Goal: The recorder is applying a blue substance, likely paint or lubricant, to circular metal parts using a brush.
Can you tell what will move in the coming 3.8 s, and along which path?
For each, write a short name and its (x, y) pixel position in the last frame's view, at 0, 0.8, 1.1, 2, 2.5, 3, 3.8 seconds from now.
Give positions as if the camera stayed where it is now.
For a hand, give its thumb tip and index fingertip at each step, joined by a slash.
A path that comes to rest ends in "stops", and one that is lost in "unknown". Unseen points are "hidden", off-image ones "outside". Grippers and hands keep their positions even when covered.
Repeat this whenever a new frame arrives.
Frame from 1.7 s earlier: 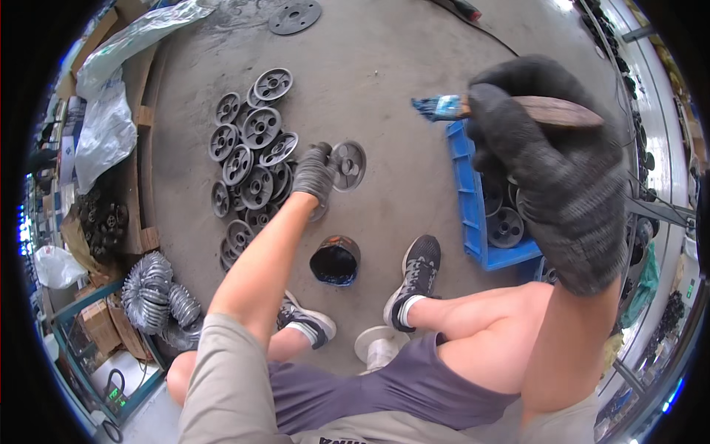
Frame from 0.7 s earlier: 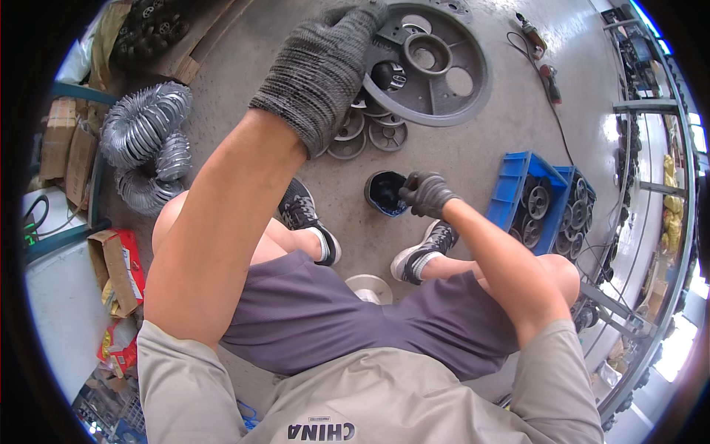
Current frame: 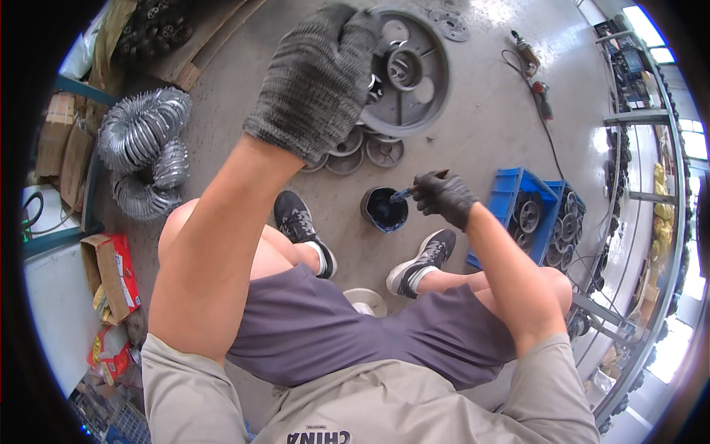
wooden-handled paintbrush: (419, 186) (502, 155) (504, 176) (511, 165) (578, 170) (627, 201) (593, 169)
gray metal pulley wheel: (399, 70) (489, 138) (488, 148) (534, 152) (463, 147) (528, 210) (566, 193)
gray metal pulley wheel: (392, 109) (392, 109) (392, 109) (392, 109) (392, 109) (392, 109) (366, 109)
left hand: (370, 37)/(363, 24) (420, 107)/(418, 103) (400, 139)/(427, 105) (454, 124)/(454, 116) (403, 109)/(400, 102) (473, 182)/(464, 179) (344, 122)/(340, 128)
right hand: (419, 177)/(416, 188) (498, 157)/(491, 146) (493, 181)/(491, 168) (512, 156)/(501, 158) (578, 161)/(570, 162) (632, 193)/(626, 186) (597, 165)/(592, 159)

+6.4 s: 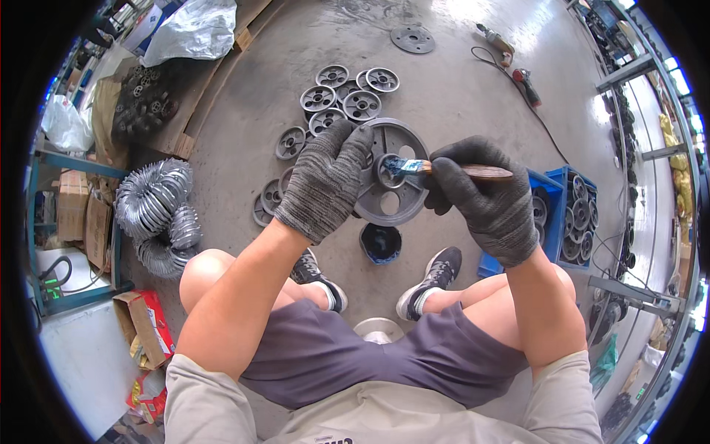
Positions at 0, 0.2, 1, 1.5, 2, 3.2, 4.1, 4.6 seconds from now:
wooden-handled paintbrush: (446, 169) (451, 168) (449, 182) (451, 187) (574, 148) (564, 146) (426, 209) (389, 237)
gray metal pulley wheel: (387, 171) (396, 177) (404, 181) (404, 179) (382, 171) hidden hidden hidden
gray metal pulley wheel: hidden hidden hidden hidden hidden (333, 165) (314, 98) (278, 114)
left hand: (367, 132)/(372, 141) (371, 132)/(379, 135) (395, 166)/(400, 147) (392, 155)/(395, 142) (366, 142)/(368, 141) (336, 156)/(324, 163) (257, 71)/(273, 60) (288, 80)/(289, 67)
right hand: (443, 164)/(440, 161) (445, 162)/(440, 158) (431, 188)/(436, 181) (439, 181)/(440, 182) (583, 138)/(570, 138) (572, 138)/(566, 134) (419, 213)/(420, 208) (383, 242)/(390, 234)

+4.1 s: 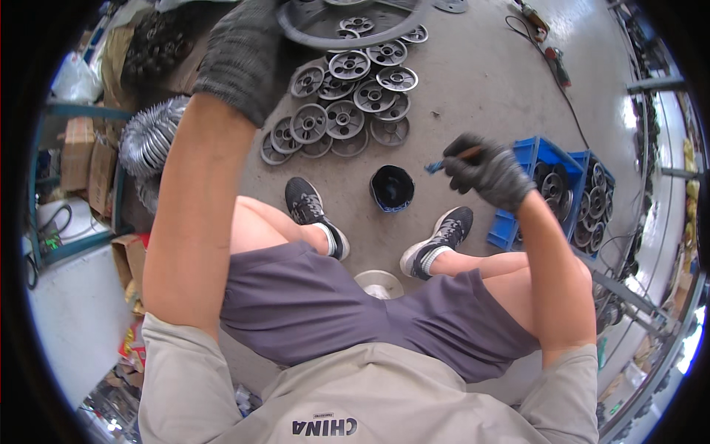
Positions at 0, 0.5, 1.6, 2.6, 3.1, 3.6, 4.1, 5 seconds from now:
wooden-handled paintbrush: (454, 160) (407, 191) (498, 70) (505, 131) (591, 121) (664, 160) (641, 92) (479, 49)
gray metal pulley wheel: (353, 9) (312, 12) (399, 4) (557, 69) (556, 84) (521, 163) (594, 209) hidden
left hand: outside (323, 1)/outside (381, 23)/(379, 24) (470, 74)/(461, 80) (452, 70)/(450, 72) (470, 140)/(465, 139) (448, 157)/(444, 159) (295, 144)/(292, 144)
right hand: (446, 162)/(447, 158) (400, 195)/(408, 188) (497, 61)/(493, 61) (500, 136)/(505, 118) (600, 116)/(582, 110) (672, 160)/(662, 148) (659, 112)/(647, 97) (486, 39)/(475, 40)

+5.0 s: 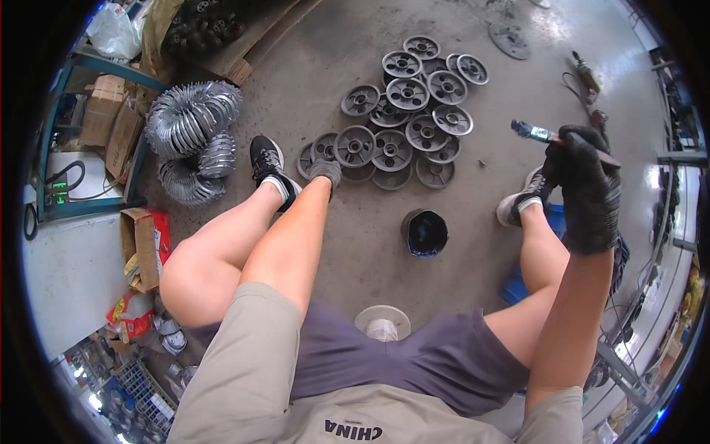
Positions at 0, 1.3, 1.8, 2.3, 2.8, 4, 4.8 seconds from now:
wooden-handled paintbrush: (564, 143) (424, 236) (505, 161) (519, 163) (515, 192) (626, 129) (602, 142)
gray metal pulley wheel: (328, 152) (347, 125) (385, 132) (450, 157) (442, 174) (532, 174) hidden
left hand: (333, 160)/(330, 158) (286, 89)/(301, 89) (363, 90)/(357, 83) (434, 111)/(429, 111) (423, 126)/(422, 130) (529, 155)/(522, 142) (327, 167)/(318, 167)
right hand: (575, 138)/(562, 132) (421, 240)/(426, 235) (512, 145)/(501, 162) (514, 154)/(506, 150) (500, 195)/(500, 177) (633, 122)/(615, 121) (609, 133)/(596, 125)

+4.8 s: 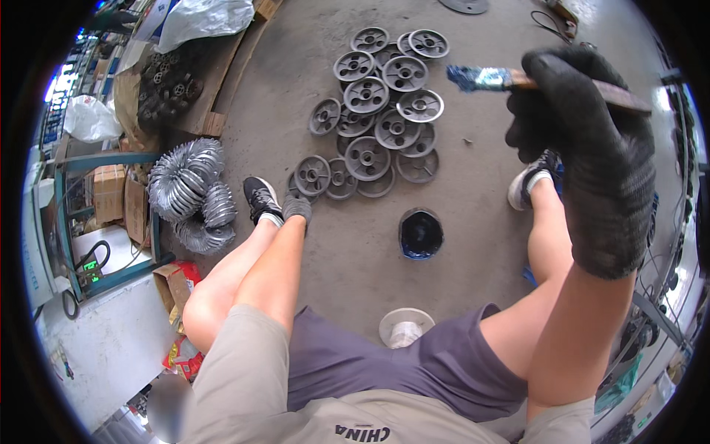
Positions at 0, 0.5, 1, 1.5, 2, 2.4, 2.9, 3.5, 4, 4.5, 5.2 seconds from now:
wooden-handled paintbrush: (544, 87) (475, 118) (433, 140) (379, 184) (366, 205) (369, 233) (401, 179) (452, 173) (524, 32) (594, 44) (500, 117)
gray metal pulley wheel: (312, 175) (304, 181) (304, 143) (303, 164) (314, 200) (306, 221) (263, 254) (284, 226) (561, 264) (653, 273) hidden
left hand: (301, 191)/(295, 193) (295, 187)/(288, 182) (290, 143)/(280, 132) (249, 154)/(270, 129) (271, 154)/(298, 140) (274, 156)/(306, 154) (280, 174)/(296, 158) (260, 155)/(288, 142) (382, 94)/(392, 92) (386, 130)/(386, 123) (296, 187)/(284, 172)
right hand: (547, 69)/(530, 63) (464, 102)/(469, 96) (401, 144)/(413, 133) (350, 190)/(361, 172) (348, 217)/(345, 195) (370, 244)/(354, 229) (377, 180)/(380, 176) (417, 183)/(424, 166) (513, 38)/(512, 39) outside (496, 101)/(494, 104)

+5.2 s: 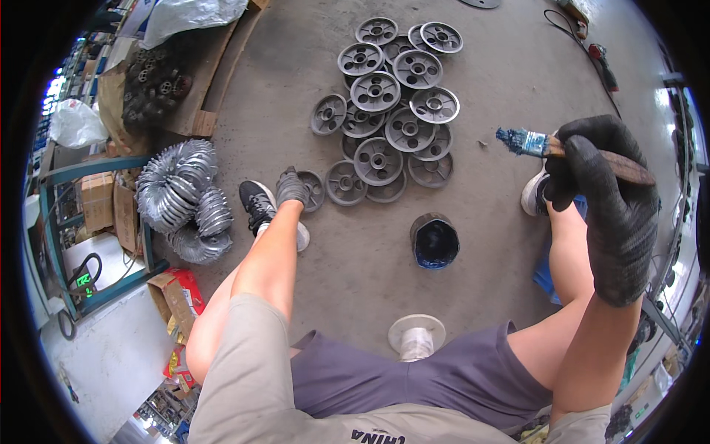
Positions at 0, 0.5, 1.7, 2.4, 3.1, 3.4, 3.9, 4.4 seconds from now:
wooden-handled paintbrush: (572, 153) (569, 170) (446, 242) (478, 249) (467, 290) (433, 293) (603, 240) hidden
gray metal pulley wheel: (306, 191) (323, 196) (252, 325) (338, 258) (369, 288) (375, 292) (385, 255) (503, 132)
left hand: (307, 187)/(292, 171) (317, 186)/(316, 176) (226, 208)/(268, 201) (307, 174)/(310, 151) (345, 201)/(345, 180) (360, 205)/(360, 184) (342, 196)/(350, 186) (417, 91)/(434, 94)
right hand: (576, 138)/(564, 135) (558, 163)/(554, 153) (435, 252)/(439, 243) (462, 254)/(465, 227) (436, 303)/(436, 278) (422, 298)/(429, 285) (624, 232)/(581, 210) unknown

